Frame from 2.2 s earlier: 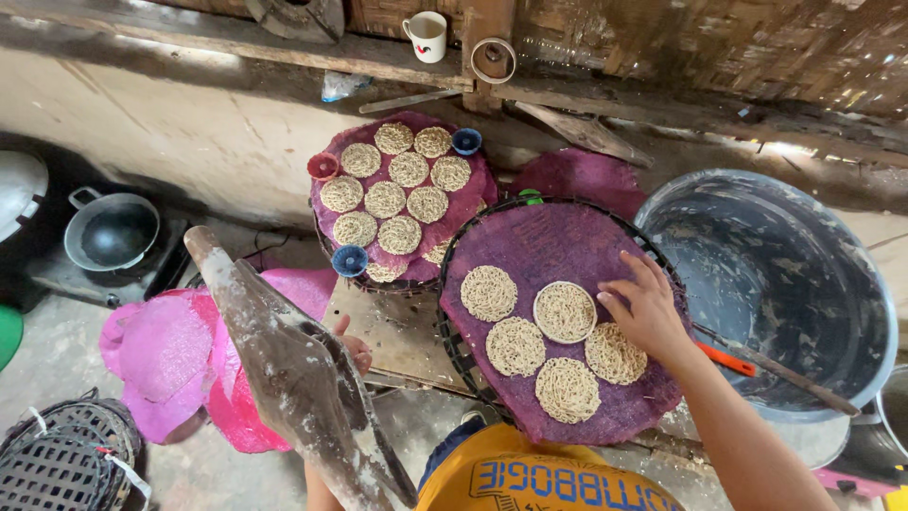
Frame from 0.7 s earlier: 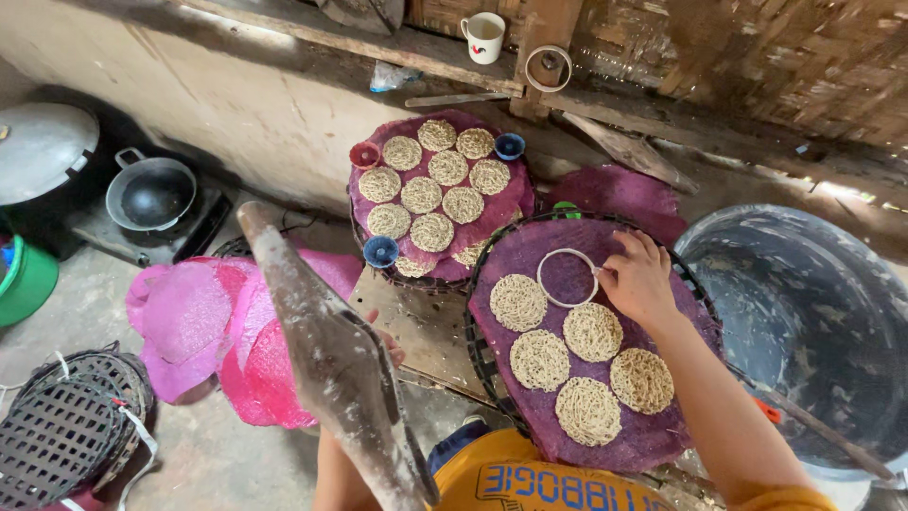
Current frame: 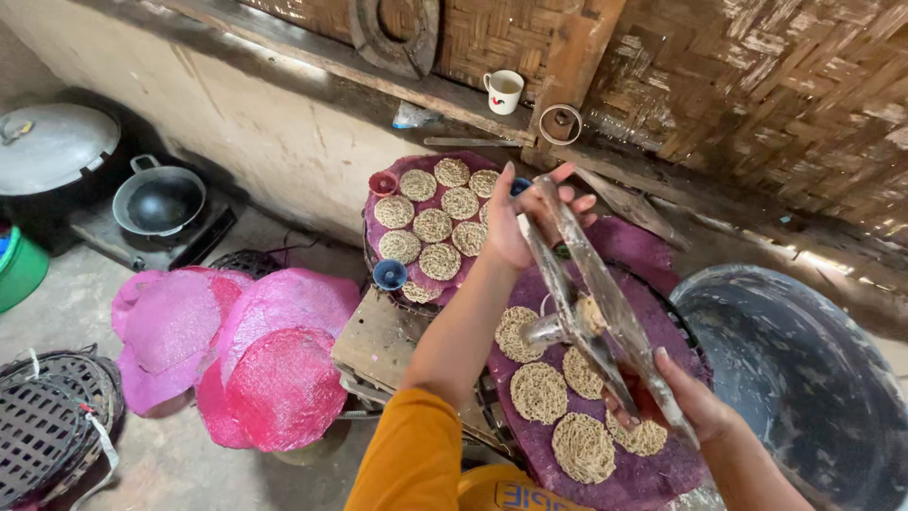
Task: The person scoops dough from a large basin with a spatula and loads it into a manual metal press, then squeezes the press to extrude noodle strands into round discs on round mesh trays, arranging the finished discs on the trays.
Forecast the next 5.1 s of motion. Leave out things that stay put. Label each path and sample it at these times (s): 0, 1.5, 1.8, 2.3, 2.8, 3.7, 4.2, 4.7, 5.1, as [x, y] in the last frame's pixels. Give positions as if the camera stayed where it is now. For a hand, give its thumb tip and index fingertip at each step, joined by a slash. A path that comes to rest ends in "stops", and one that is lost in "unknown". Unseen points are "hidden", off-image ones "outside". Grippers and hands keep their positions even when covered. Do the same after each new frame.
press plunger with wooden handle: [613, 305] [592, 300] [620, 264] [766, 295] [901, 428] [708, 384] [674, 476] [663, 452] [668, 389]
press barrel with wooden handle: [567, 319] [574, 308] [595, 279] [727, 323] [673, 368] [575, 412] [581, 332] [567, 320] [553, 291]
long narrow scraper knife with wooden handle: [797, 477] [797, 477] [797, 477] [797, 477] [797, 477] [764, 422] [843, 429] [838, 460] [806, 443]
left hand: [509, 158]/[579, 158] [506, 176]/[551, 173] [551, 152]/[595, 153] [691, 333]/[686, 315] [667, 384]/[648, 367] [621, 412]/[603, 383] [595, 382]/[615, 359] [584, 360]/[603, 338] [584, 312]/[599, 286]
right hand: [655, 334]/[592, 358] [622, 329]/[622, 378] [654, 305]/[628, 335] [759, 292]/[802, 252] outside [750, 432]/[736, 399] [817, 429]/[806, 387] [799, 463]/[795, 424] [777, 442]/[773, 403]

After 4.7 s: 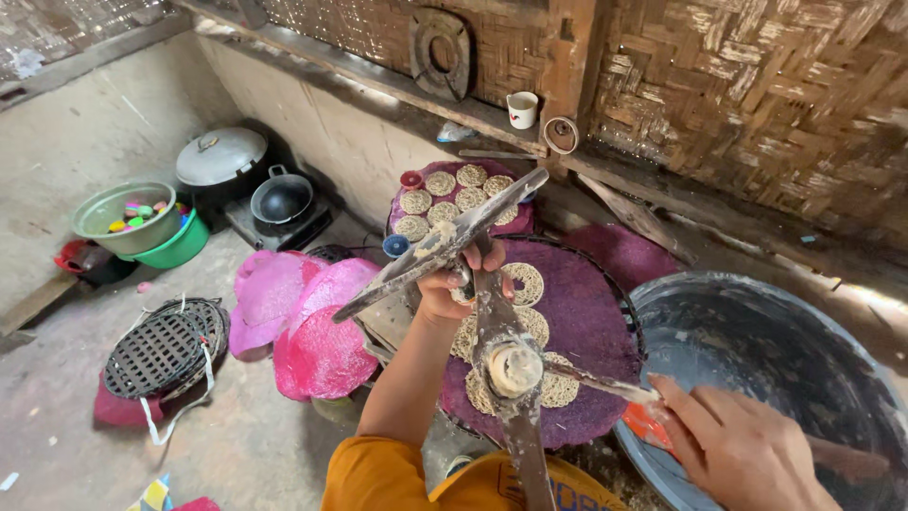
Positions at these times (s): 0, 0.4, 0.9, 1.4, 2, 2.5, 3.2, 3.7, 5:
press plunger with wooden handle: [511, 369] [551, 336] [564, 356] [585, 350] [608, 346] [627, 333] [614, 345] [644, 417] [693, 424]
press barrel with wooden handle: [440, 246] [455, 236] [504, 244] [518, 249] [499, 245] [500, 243] [516, 248] [625, 333] [698, 352]
long narrow scraper knife with wooden handle: [667, 403] [658, 393] [702, 381] [671, 372] [768, 331] [728, 355] [806, 328] [773, 334] [795, 359]
left hand: [454, 281]/[471, 266] [482, 258]/[496, 238] [520, 264]/[543, 255] [534, 266]/[556, 258] [530, 263]/[550, 251] [538, 267]/[550, 245] [576, 273]/[582, 255] [632, 354]/[648, 328] [687, 367]/[698, 331]
right hand: [657, 419]/[655, 379] [657, 406]/[655, 367] [709, 387]/[694, 345] [705, 387]/[692, 352] [758, 361]/[750, 329] [746, 367]/[743, 339] [811, 343]/[823, 325] [765, 342]/[787, 309] [845, 402]/[873, 388]

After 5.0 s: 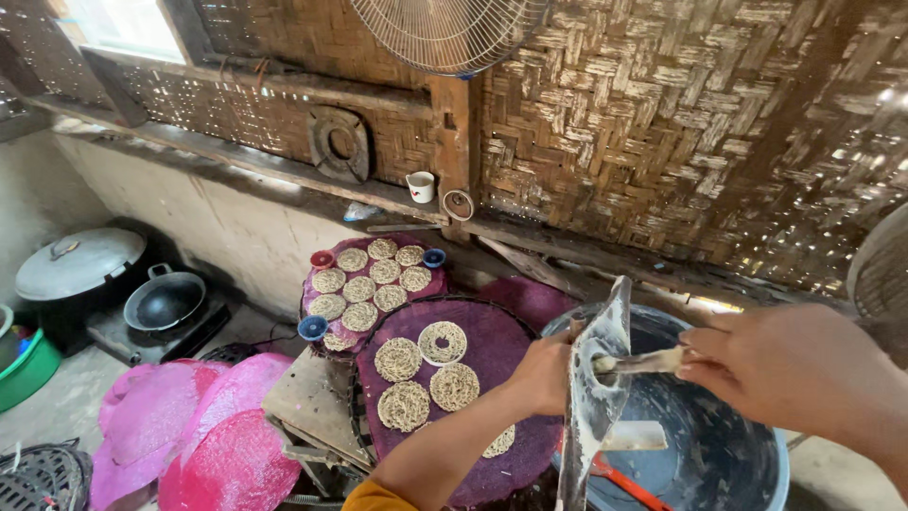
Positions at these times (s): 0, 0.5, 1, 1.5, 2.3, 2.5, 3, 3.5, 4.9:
press plunger with wooden handle: [613, 436] [566, 409] [562, 345] [574, 353] [503, 428] [501, 431] [536, 445] [559, 453] [472, 395]
press barrel with wooden handle: [602, 370] [533, 321] [448, 285] [465, 306] [419, 343] [419, 349] [479, 350] [534, 342] [355, 300]
long narrow scraper knife with wooden handle: [670, 361] [723, 367] [664, 415] [692, 380] [603, 426] [591, 452] [632, 424] [644, 417] [577, 442]
left hand: [596, 385]/[598, 353] [551, 354]/[557, 314] [491, 306]/[485, 277] [513, 323]/[507, 302] [474, 396]/[498, 343] [482, 404]/[507, 354] [525, 410]/[549, 370] [588, 397]/[604, 362] [394, 334]/[393, 313]
right hand: [706, 382]/[720, 367] [774, 391]/[768, 358] [689, 431]/[694, 427] [701, 397]/[699, 390] [611, 437]/[605, 413] [595, 458]/[602, 451] [647, 437]/[630, 406] [678, 418]/[667, 393] [573, 458]/[558, 445]

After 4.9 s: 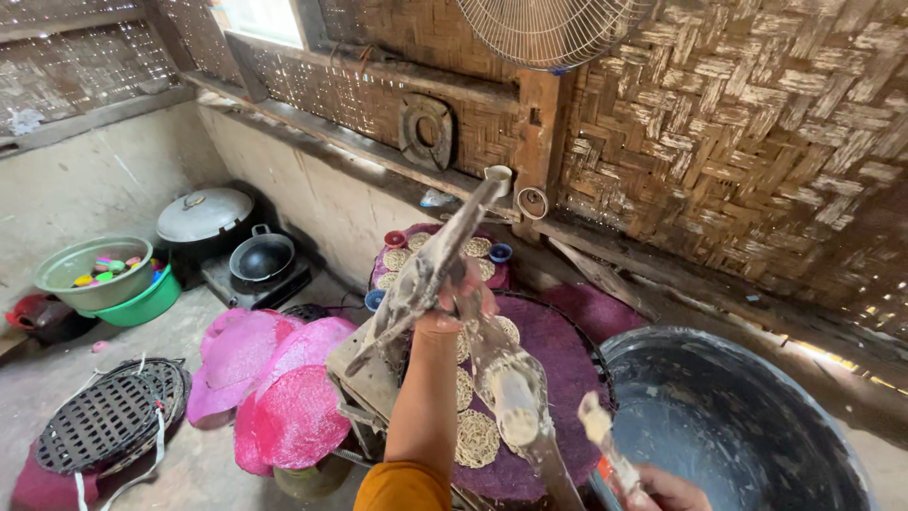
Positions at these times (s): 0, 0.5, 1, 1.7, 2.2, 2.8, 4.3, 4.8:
press plunger with wooden handle: [514, 395] [520, 336] [537, 333] [573, 319] [609, 358] [710, 435] [689, 429] [683, 427]
press barrel with wooden handle: [416, 282] [405, 279] [423, 273] [462, 281] [517, 296] [677, 385] [652, 377] [651, 375]
long narrow scraper knife with wooden handle: [621, 468] [573, 407] [681, 402] [640, 394] [736, 384] [765, 432] [758, 443] [772, 448]
left hand: [446, 321]/[449, 301] [454, 301]/[447, 283] [459, 288]/[459, 259] [508, 296]/[499, 265] [563, 301]/[562, 292] [676, 395]/[681, 366] [666, 387]/[668, 344] [664, 384]/[665, 340]
right hand: [614, 483]/[600, 466] [577, 428]/[566, 420] [700, 423]/[694, 411] [649, 418]/[662, 405] [754, 410]/[771, 390] [778, 448]/[777, 406] [774, 478]/[784, 445] [788, 480]/[795, 429]

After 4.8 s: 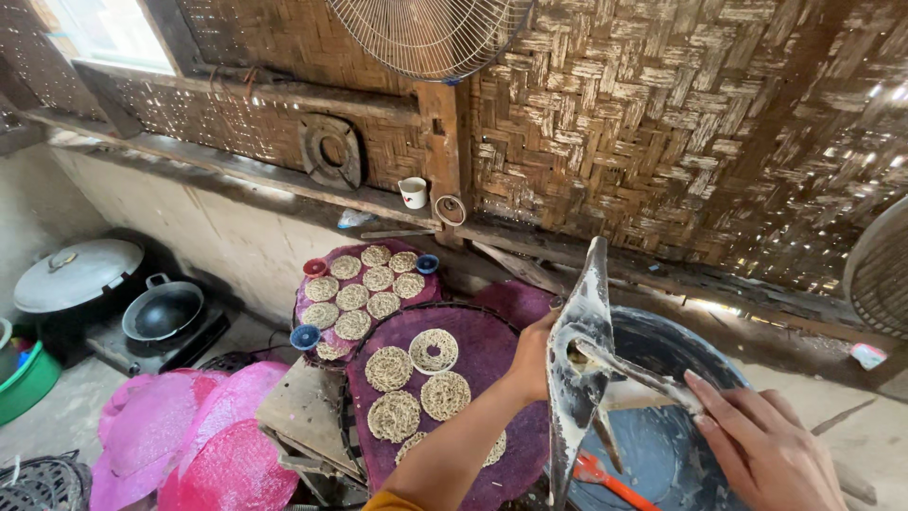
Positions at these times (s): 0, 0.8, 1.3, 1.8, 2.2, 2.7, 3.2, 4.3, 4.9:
press plunger with wooden handle: [614, 397] [612, 403] [605, 407] [520, 424] [514, 443] [560, 377] [422, 341] [458, 320] [457, 330]
press barrel with wooden handle: [580, 356] [579, 362] [574, 362] [407, 358] [379, 381] [449, 419] [401, 364] [448, 331] [450, 342]
long narrow scraper knife with wooden handle: [687, 399] [695, 396] [680, 406] [680, 388] [604, 431] hidden hidden hidden hidden
left hand: [592, 362]/[587, 321] [590, 368]/[585, 322] [580, 369]/[578, 330] [423, 377]/[446, 338] [435, 410]/[427, 376] [470, 443]/[468, 389] [408, 386]/[408, 348] [401, 216]/[436, 205] [401, 233]/[430, 220]
right hand: [703, 424]/[701, 378] [704, 419]/[705, 388] [740, 443]/[698, 408] [701, 408]/[682, 385] [589, 406]/[580, 375] [552, 394]/[550, 338] [445, 423]/[446, 352] [490, 350]/[486, 391] [487, 370]/[499, 388]

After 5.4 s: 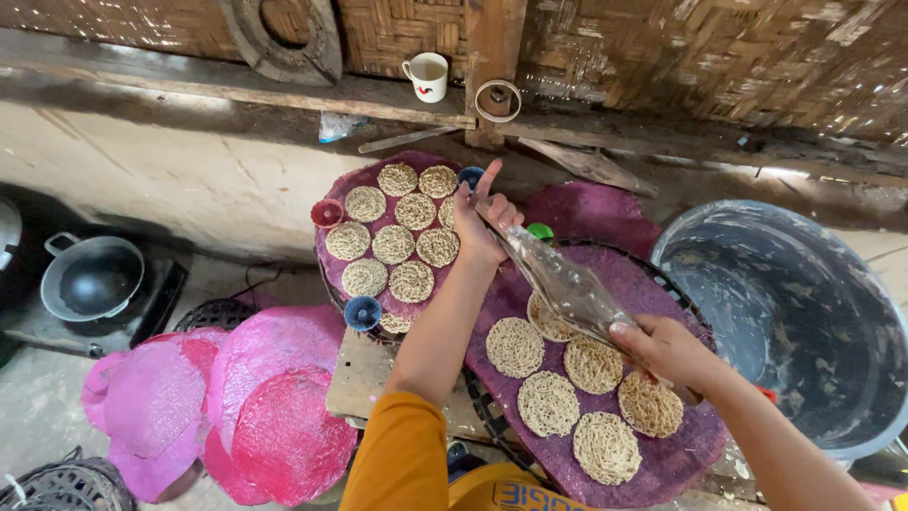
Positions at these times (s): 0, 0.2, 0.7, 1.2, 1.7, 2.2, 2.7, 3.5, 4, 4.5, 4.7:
white plastic ring mold: [555, 314] [555, 314] [555, 314] [555, 314] [555, 314] [555, 314] [555, 314] [561, 301] stops
press plunger with wooden handle: [572, 291] [582, 284] [642, 287] [726, 289] outside [812, 319] [855, 394] stops
press barrel with wooden handle: [560, 302] [570, 297] [614, 309] [687, 299] [705, 365] [669, 369] [736, 323] [837, 374] [820, 366] stops
left hand: [464, 169]/[502, 146] [473, 161]/[514, 141] [494, 154]/[558, 137] [695, 329]/[667, 308] [673, 377]/[673, 359] [690, 396]/[679, 324] [704, 328]/[679, 301] [596, 297]/[527, 232] [589, 306]/[535, 229] [597, 306]/[545, 228] [590, 307]/[542, 226]
right hand: [613, 327]/[619, 350] [621, 325]/[628, 338] [695, 358]/[677, 358] [739, 345]/[776, 285] outside [786, 299]/[793, 256] [853, 426]/[763, 400] [814, 352]/[873, 328] [800, 350]/[849, 327] [792, 351]/[837, 329] [804, 347]/[845, 325]

